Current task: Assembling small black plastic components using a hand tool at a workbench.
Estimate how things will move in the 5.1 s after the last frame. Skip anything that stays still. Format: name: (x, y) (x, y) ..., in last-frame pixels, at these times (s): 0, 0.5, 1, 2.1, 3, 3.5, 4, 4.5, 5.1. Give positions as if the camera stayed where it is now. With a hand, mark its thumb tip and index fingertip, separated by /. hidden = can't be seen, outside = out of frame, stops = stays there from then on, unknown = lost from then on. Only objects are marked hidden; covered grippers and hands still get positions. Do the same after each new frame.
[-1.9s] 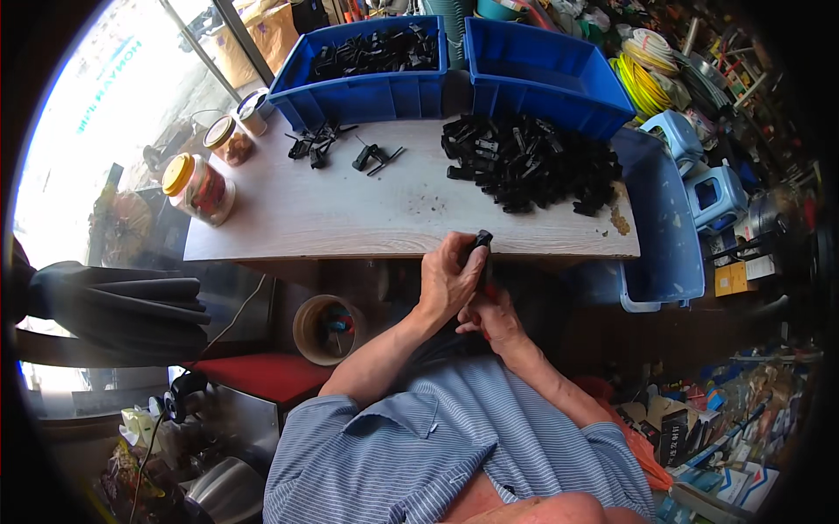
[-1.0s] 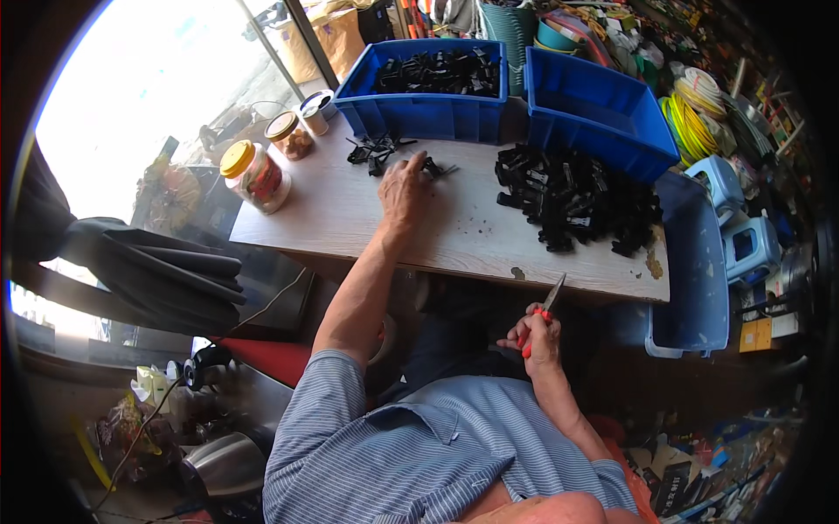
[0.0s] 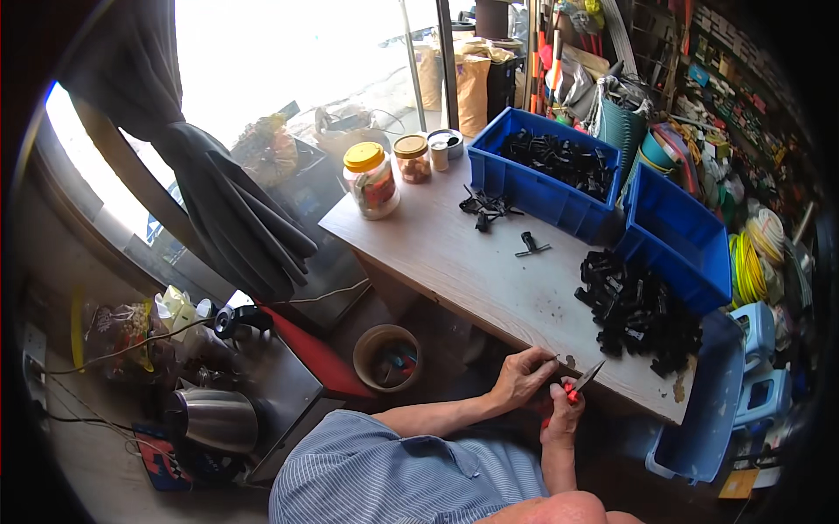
red-handled pliers: (573, 390) (574, 391) (565, 393) (571, 392) (549, 392) (550, 391) (549, 392) (547, 395) (571, 395)
black plastic clip part: (552, 363) (556, 386) (543, 392) (541, 395) (562, 351) (563, 352) (563, 354) (563, 356) (649, 305)
left hand: (554, 364)/(554, 357) (558, 378)/(559, 386) (551, 382)/(551, 388) (538, 405)/(547, 385) (555, 354)/(557, 348) (557, 359)/(557, 352) (556, 358)/(557, 350) (556, 362)/(557, 354) (645, 312)/(644, 299)
right hand: (555, 388)/(563, 379) (558, 390)/(561, 385) (546, 389)/(552, 392) (558, 385)/(556, 383) (536, 388)/(533, 381) (536, 390)/(534, 382) (535, 391)/(534, 382) (530, 394)/(528, 387) (560, 395)/(560, 389)

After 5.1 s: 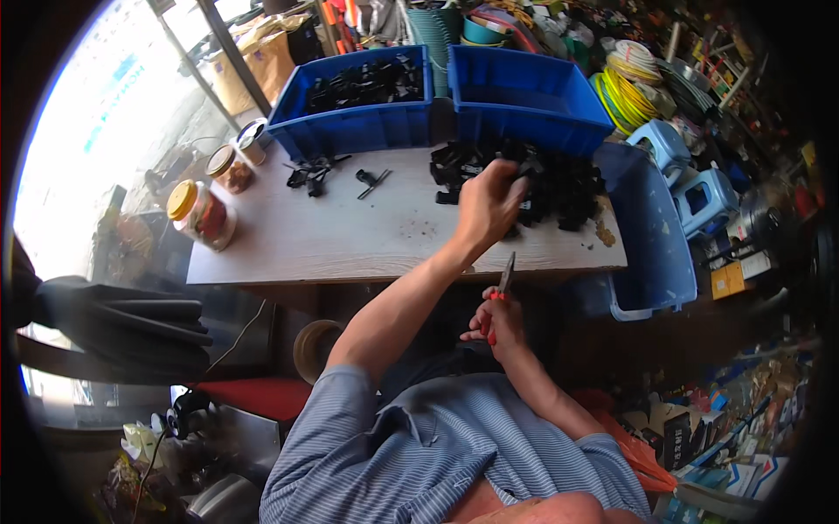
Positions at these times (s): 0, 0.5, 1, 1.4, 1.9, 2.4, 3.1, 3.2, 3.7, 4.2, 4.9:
red-handled pliers: (498, 295) (506, 303) (503, 306) (502, 304) (501, 302) (499, 297) (489, 306) (488, 308) (486, 311) (492, 303) (490, 311)
black plastic clip part: (368, 179) (372, 174) (394, 191) (395, 189) (404, 199) (464, 306) (452, 310) (456, 313) (454, 329) (462, 321) (463, 324)
left hand: (524, 180)/(516, 169) (383, 180)/(376, 168) (410, 205)/(404, 190) (400, 208)/(392, 189) (406, 210)/(395, 207) (468, 316)/(462, 300) (449, 305)/(457, 295) (450, 307)/(461, 302) (460, 311)/(466, 319) (464, 303)/(470, 304) (469, 306)/(473, 318)
right hand: (486, 301)/(484, 295) (493, 311)/(489, 302) (490, 307)/(488, 311) (488, 305)/(486, 309) (487, 305)/(485, 311) (482, 296)/(483, 298) (471, 310)/(473, 306) (470, 313)/(472, 309) (466, 319)/(470, 319) (473, 309)/(478, 309) (469, 315)/(476, 320)

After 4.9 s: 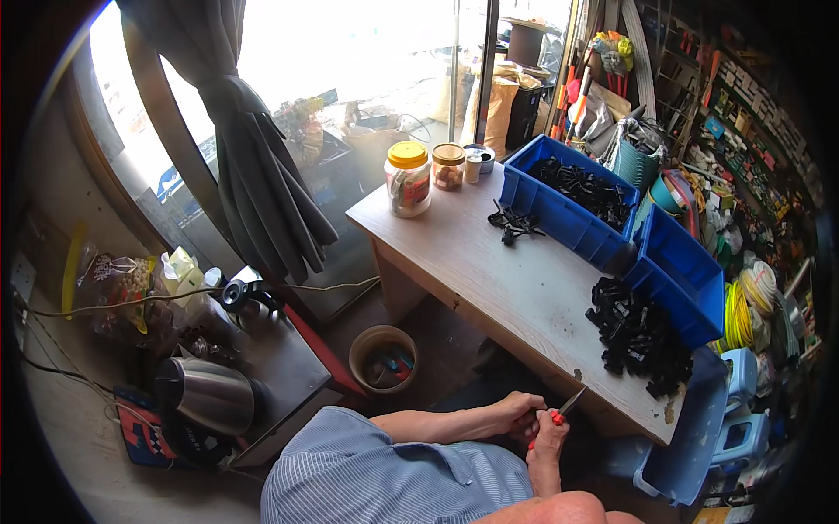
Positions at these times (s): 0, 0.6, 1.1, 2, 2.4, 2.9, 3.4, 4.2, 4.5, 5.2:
red-handled pliers: (558, 417) (565, 411) (562, 412) (549, 405) (545, 409) (543, 411) (543, 412) (551, 413) (572, 419) (568, 447)
black plastic clip part: (535, 413) (537, 407) (534, 415) (558, 364) (561, 372) (561, 373) (560, 376) (570, 377) (605, 383) hidden
left hand: (544, 404)/(541, 414) (530, 416)/(548, 401) (531, 424)/(542, 407) (554, 368)/(555, 362) (557, 376)/(557, 370) (557, 378)/(557, 371) (557, 381)/(556, 375) (568, 381)/(566, 374) (600, 385)/(599, 376) (667, 330)/(671, 304)
right hand: (541, 410)/(544, 417) (552, 402)/(552, 407) (549, 404)/(548, 406) (534, 404)/(534, 400) (532, 405)/(533, 397) (530, 408)/(532, 398) (528, 412)/(522, 411) (538, 410)/(534, 405) (568, 405)/(560, 407) (563, 442)/(562, 437)

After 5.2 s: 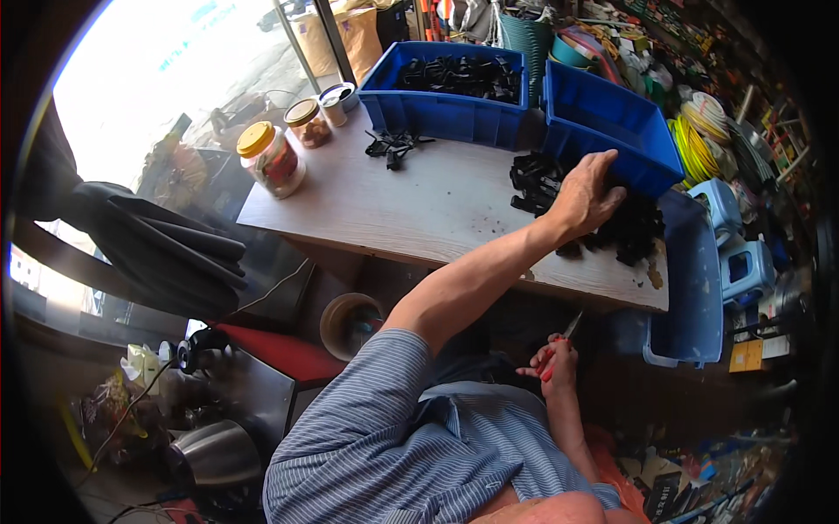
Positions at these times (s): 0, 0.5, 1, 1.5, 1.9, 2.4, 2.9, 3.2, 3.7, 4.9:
red-handled pliers: (561, 346) (556, 341) (554, 341) (558, 337) (557, 339) (554, 338) (550, 340) (545, 338) (543, 318) (540, 312)
black plastic clip part: hidden hidden (398, 159) (407, 166) (415, 170) (422, 172) (419, 171) (415, 189) (512, 287) (519, 317)
black plastic clip part: hidden hidden (404, 158) (413, 167) (419, 171) (425, 172) (434, 181) stops
left hand: (615, 191)/(609, 160) (397, 156)/(386, 145) (404, 164)/(402, 149) (414, 170)/(408, 157) (424, 180)/(421, 162) (430, 180)/(425, 163) (421, 170)/(419, 167) (428, 184)/(425, 176) (513, 288)/(510, 280) (520, 304)/(524, 312)
right hand: (553, 343)/(550, 338) (548, 338)/(543, 335) (546, 338)/(541, 340) (545, 335)/(542, 340) (547, 333)/(542, 339) (545, 334)/(540, 339) (540, 336)/(536, 340) (533, 338)/(531, 341) (524, 316)/(524, 315) (525, 316)/(527, 311)

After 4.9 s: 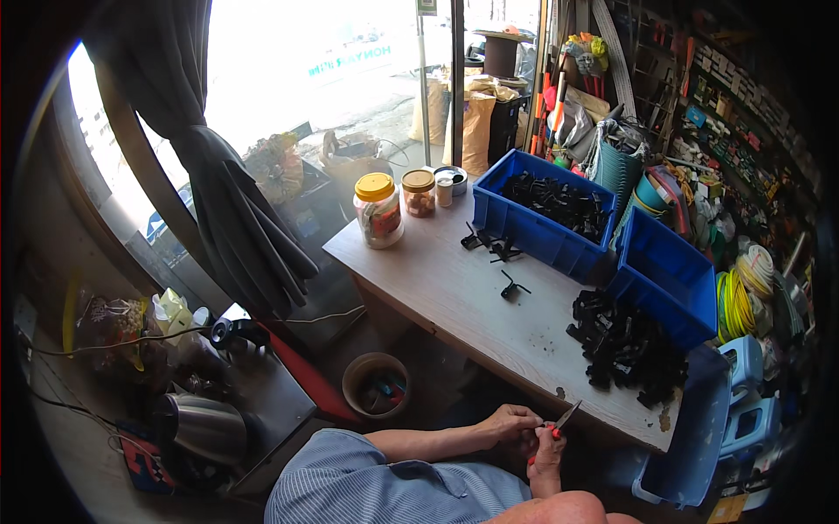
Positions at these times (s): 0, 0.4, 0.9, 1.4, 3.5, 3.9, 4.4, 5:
red-handled pliers: (554, 428) (548, 431) (560, 423) (554, 425) (532, 426) (533, 432) (562, 434) (557, 440)
black plastic clip part: (535, 427) (534, 424) (533, 420) (527, 429) (544, 389) (548, 395) (652, 334) hidden
left hand: (540, 416)/(540, 424) (536, 421)/(537, 424) (529, 418)/(537, 415) (519, 442)/(535, 419) (540, 395)/(540, 389) (544, 402)/(544, 394) (646, 348)/(648, 323) (509, 291)/(513, 286)
right hand: (540, 428)/(543, 424) (534, 426)/(536, 431) (545, 418)/(546, 419) (542, 420)/(541, 421) (517, 427)/(519, 418) (517, 426)/(509, 436) (549, 429)/(548, 427) (546, 438)/(546, 436)

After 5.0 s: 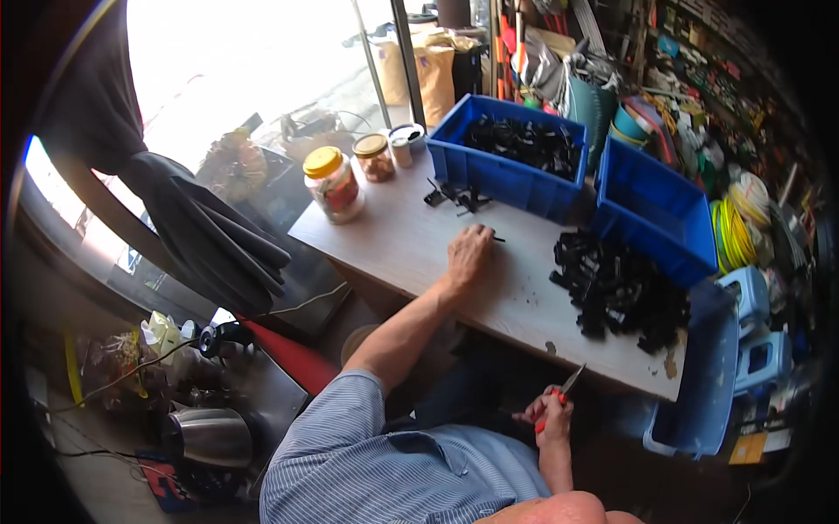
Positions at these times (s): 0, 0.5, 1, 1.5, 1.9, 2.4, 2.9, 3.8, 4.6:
red-handled pliers: (558, 396) (561, 375) (556, 379) (551, 382) (547, 385) (547, 385) (547, 384) (546, 386) (542, 389)
black plastic clip part: (489, 236) (553, 346) (547, 348) (524, 358) (526, 370) (529, 376) hidden hidden hidden
left hand: (486, 243)/(489, 237) (553, 347)/(550, 342) (541, 356)/(540, 328) (527, 366)/(520, 343) (524, 364)/(531, 358) (524, 368)/(533, 371) (528, 373)/(530, 378) (527, 375)/(528, 381) (527, 376)/(529, 385)
right hand: (546, 395)/(546, 392) (555, 366)/(542, 373) (553, 372)/(555, 366) (537, 379)/(541, 372) (530, 383)/(534, 378) (531, 384)/(534, 381) (531, 385)/(534, 380) (528, 384)/(531, 388) (525, 387)/(528, 394)

